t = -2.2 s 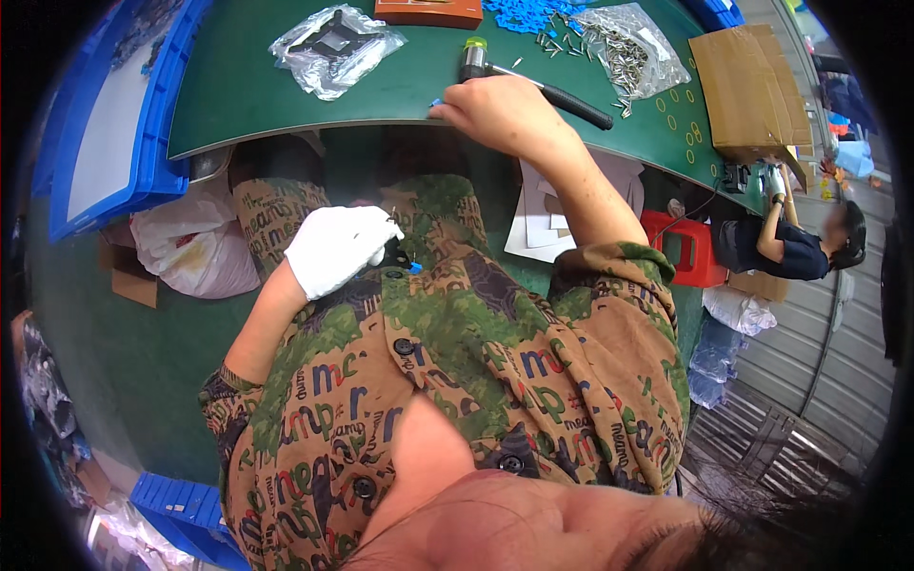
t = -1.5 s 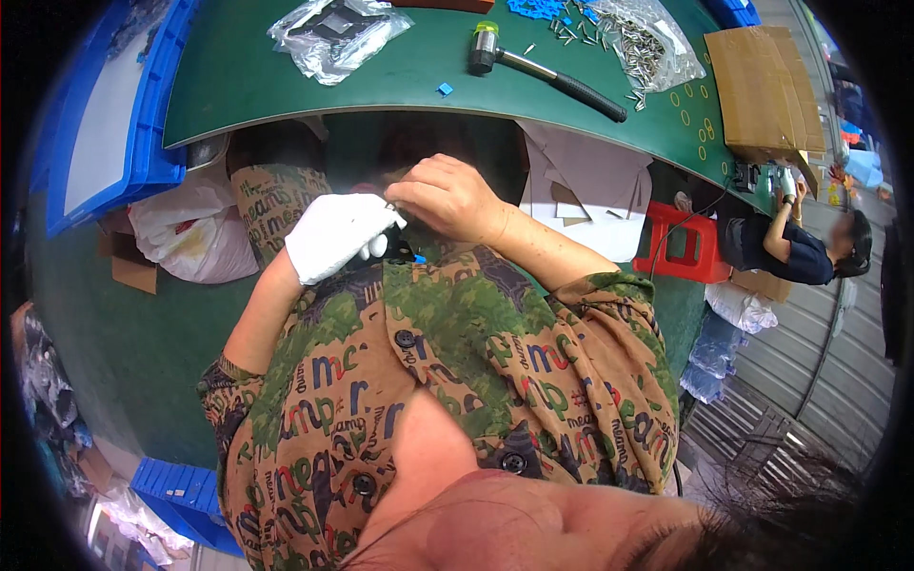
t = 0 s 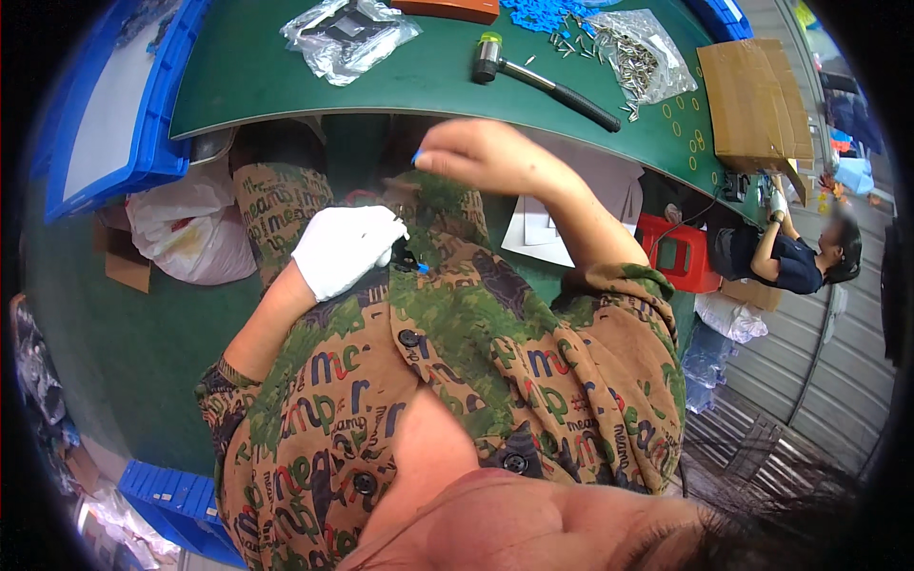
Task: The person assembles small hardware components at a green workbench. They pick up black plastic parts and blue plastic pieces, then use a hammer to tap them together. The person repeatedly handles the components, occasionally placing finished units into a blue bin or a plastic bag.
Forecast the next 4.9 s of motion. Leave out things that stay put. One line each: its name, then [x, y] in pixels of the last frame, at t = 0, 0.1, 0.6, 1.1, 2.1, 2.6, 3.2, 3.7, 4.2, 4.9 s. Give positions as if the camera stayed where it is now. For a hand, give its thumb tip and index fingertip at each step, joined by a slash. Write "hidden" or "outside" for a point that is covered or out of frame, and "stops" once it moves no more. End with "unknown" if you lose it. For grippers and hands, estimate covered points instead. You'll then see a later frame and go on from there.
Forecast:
hammer with yellow-green tip: [540, 83] [540, 83] [540, 83] [540, 83] [540, 83] [546, 77] [588, 53] outside [565, 4] [565, 32]
black X-shaped bracket: [403, 256] [404, 256] [405, 255] [405, 258] [406, 251] [339, 68] outside outside outside outside
small blue plastic clip: [417, 157] [408, 199] [402, 213] [402, 216] [395, 220] [302, 40] hidden hidden hidden hidden
left hand: [394, 230]/[392, 241] [396, 231]/[393, 241] [398, 229]/[391, 242] [401, 233]/[385, 247] [394, 244]/[398, 246] [319, 62]/[338, 46] outside outside outside outside
right hand: [424, 164]/[426, 160] [417, 202]/[421, 196] [413, 221]/[414, 215] [414, 222]/[420, 218] [402, 226]/[414, 225] [519, 91]/[535, 71] [558, 41]/[557, 35] outside outside [547, 11]/outside

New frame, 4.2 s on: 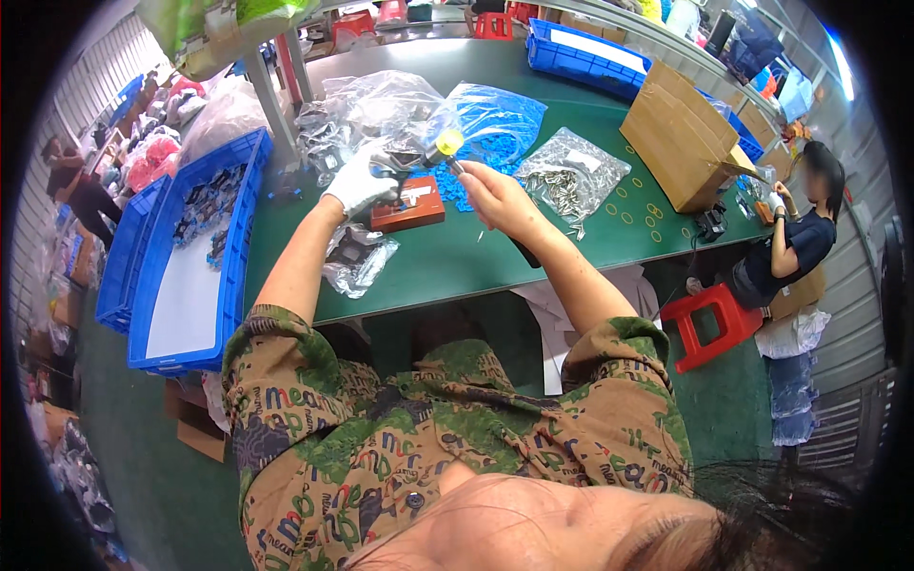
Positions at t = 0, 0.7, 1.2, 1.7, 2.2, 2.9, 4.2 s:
hammer with yellow-green tip: [477, 191] [487, 210] [461, 179] [447, 177] [468, 235] [460, 263] [430, 261]
black X-shaped bracket: [388, 181] [398, 179] [403, 184] [403, 183] [351, 183] [280, 205] [280, 205]
left hand: [392, 182]/[387, 145] [398, 181]/[389, 175] [401, 186]/[394, 177] [401, 187]/[394, 178] [351, 186]/[337, 175] [326, 221]/[321, 218] [356, 242]/[350, 234]
right hand: [463, 180]/[457, 174] [474, 199]/[465, 188] [442, 168]/[440, 157] [430, 171]/[430, 163] [461, 245]/[455, 232] [453, 269]/[463, 266] [352, 208]/[349, 204]

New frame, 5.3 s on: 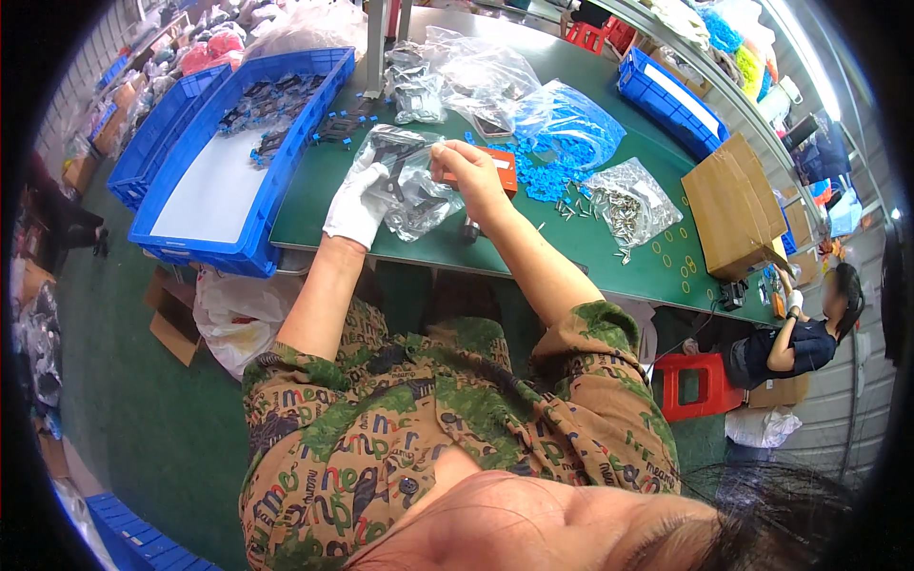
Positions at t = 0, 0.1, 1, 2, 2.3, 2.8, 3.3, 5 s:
black X-shaped bracket: [391, 160] [391, 157] [397, 173] [387, 181] [362, 199] [364, 219] [360, 214] [394, 210]
clear bag of black brackets: [408, 186] [408, 183] [409, 187] [415, 186] [418, 202] stops
left hand: [382, 167]/[380, 143] [383, 166]/[384, 138] [389, 177]/[398, 157] [372, 181]/[378, 163] [340, 186]/[351, 176] [343, 212]/[351, 199] [349, 214]/[356, 199] [376, 203]/[381, 194]
right hand: [437, 149]/[430, 159] [440, 146]/[432, 157] [430, 177]/[433, 195] [444, 178]/[439, 184] [551, 128]/[553, 131] [498, 115]/[492, 116] [482, 93]/[483, 85] [558, 172]/[557, 165]

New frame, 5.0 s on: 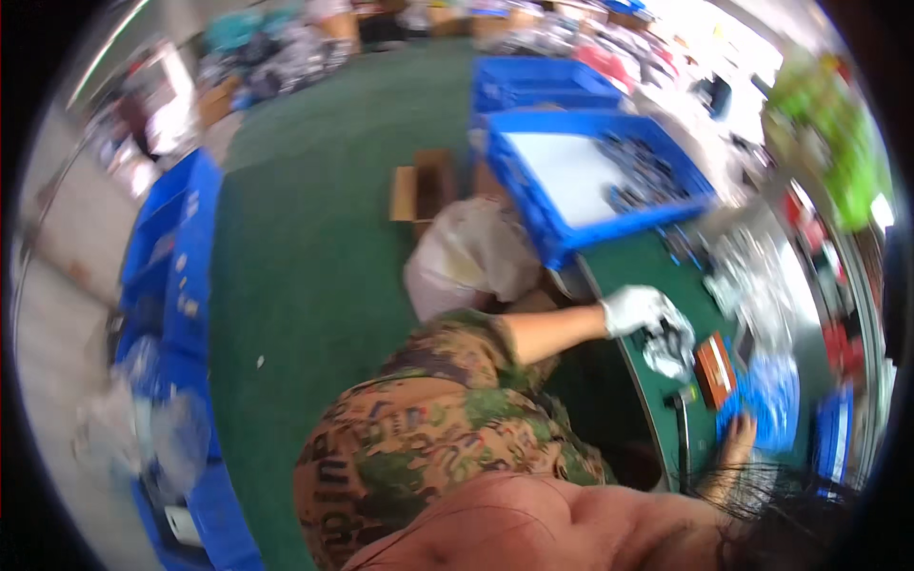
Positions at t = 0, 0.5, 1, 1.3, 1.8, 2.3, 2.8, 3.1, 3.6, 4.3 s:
black X-shaped bracket: [660, 331] [617, 398] [614, 418] [607, 419] [605, 418] [606, 417] [607, 412] [599, 411] [596, 416] [571, 433]
small blue plastic clip: hidden hidden [696, 423] hidden hidden hidden [711, 449] stops
small metal pin: [710, 436] [710, 436] [710, 436] [710, 436] [710, 436] [674, 420] [631, 400] [626, 400] [616, 398] hidden
left hand: [656, 315]/[664, 314] [627, 384]/[633, 388] [622, 409]/[629, 412] [617, 409]/[623, 412] [615, 406]/[621, 409] [613, 406]/[616, 411] [613, 402]/[617, 399] [608, 396]/[607, 391] [603, 401]/[596, 412] [585, 420]/[574, 428]
right hand: [737, 417]/[740, 413] [731, 419]/[734, 418] [701, 427]/[697, 417] [721, 436]/[726, 434] [709, 445]/[715, 435] [690, 425]/[692, 423] [628, 408]/[629, 405] [621, 400]/[630, 398] [609, 405]/[616, 395] [587, 417]/[593, 411]

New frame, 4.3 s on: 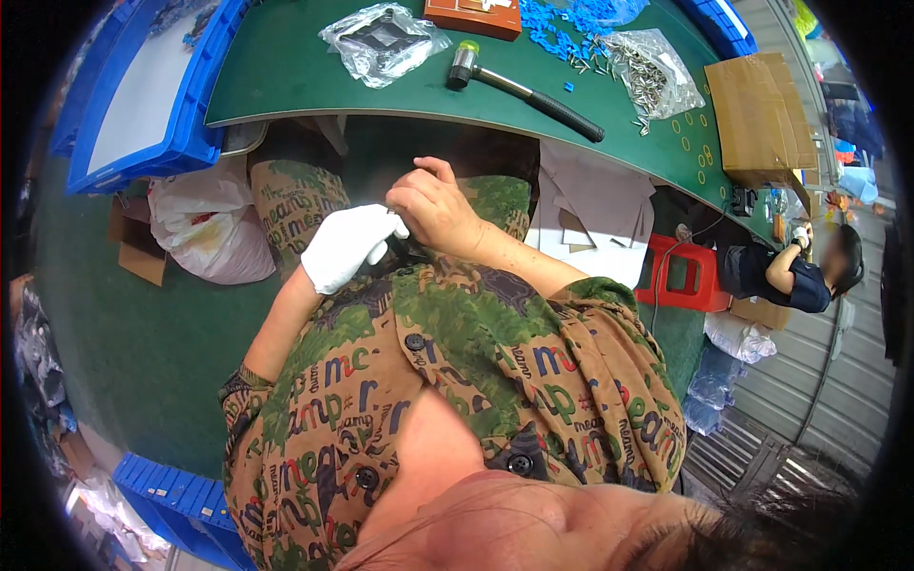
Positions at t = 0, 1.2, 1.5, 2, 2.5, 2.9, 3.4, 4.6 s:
black X-shaped bracket: [401, 248] [400, 239] [405, 241] [406, 251] [408, 267] [380, 263] [358, 219] [397, 183]
small blue plastic clip: [568, 87] [460, 159] [428, 184] [407, 213] [403, 232] [400, 245] hidden hidden
left hand: [394, 224]/[399, 237] [398, 219]/[401, 236] [400, 231]/[405, 235] [415, 234]/[411, 237] [416, 243]/[413, 262] [401, 228]/[411, 255] [332, 227]/[346, 220] [379, 179]/[384, 174]
right hand: [398, 208]/[392, 202] [562, 69]/[560, 61] [433, 190]/[414, 180] [415, 214]/[401, 208] [418, 233]/[408, 230] [406, 244]/[386, 233] [594, 67]/[589, 62] [410, 169]/[409, 161]

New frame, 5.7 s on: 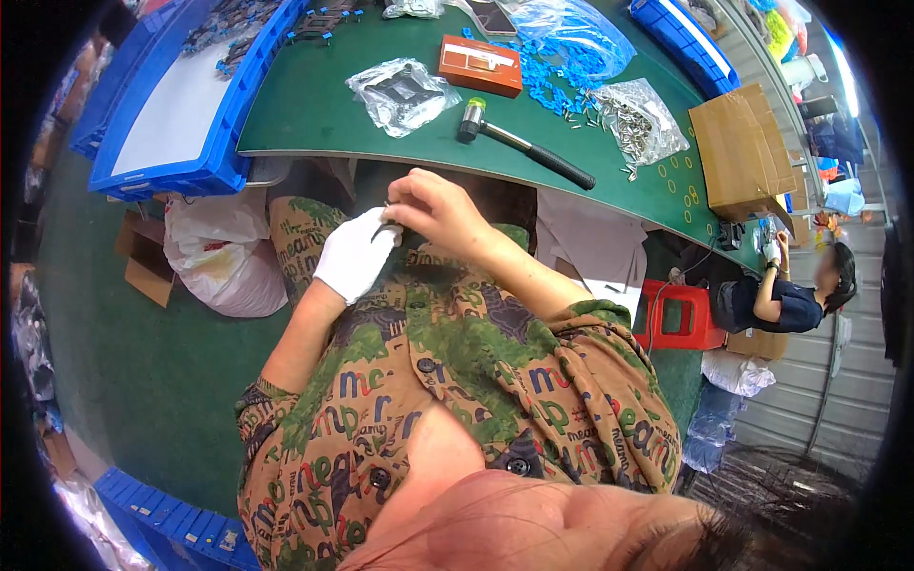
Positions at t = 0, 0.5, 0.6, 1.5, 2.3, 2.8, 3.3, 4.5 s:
black X-shaped bracket: [403, 237] [395, 262] [397, 262] [381, 280] [388, 280] [394, 281] [405, 279] [413, 287]
small blue plastic clip: hidden hidden hidden hidden [532, 99] [449, 168] [398, 251] hidden
left hand: [392, 229]/[393, 225] [386, 242]/[401, 249] [385, 245]/[399, 249] [384, 258]/[395, 270] [387, 258]/[398, 268] [394, 263]/[400, 274] [397, 268]/[397, 275] [401, 288]/[404, 283]
right hand: [394, 210]/[392, 196] [393, 231]/[385, 220] [394, 230]/[386, 221] [482, 133]/[477, 119] [530, 108]/[532, 104] [461, 171]/[458, 164] [409, 254]/[410, 250] [413, 268]/[423, 260]

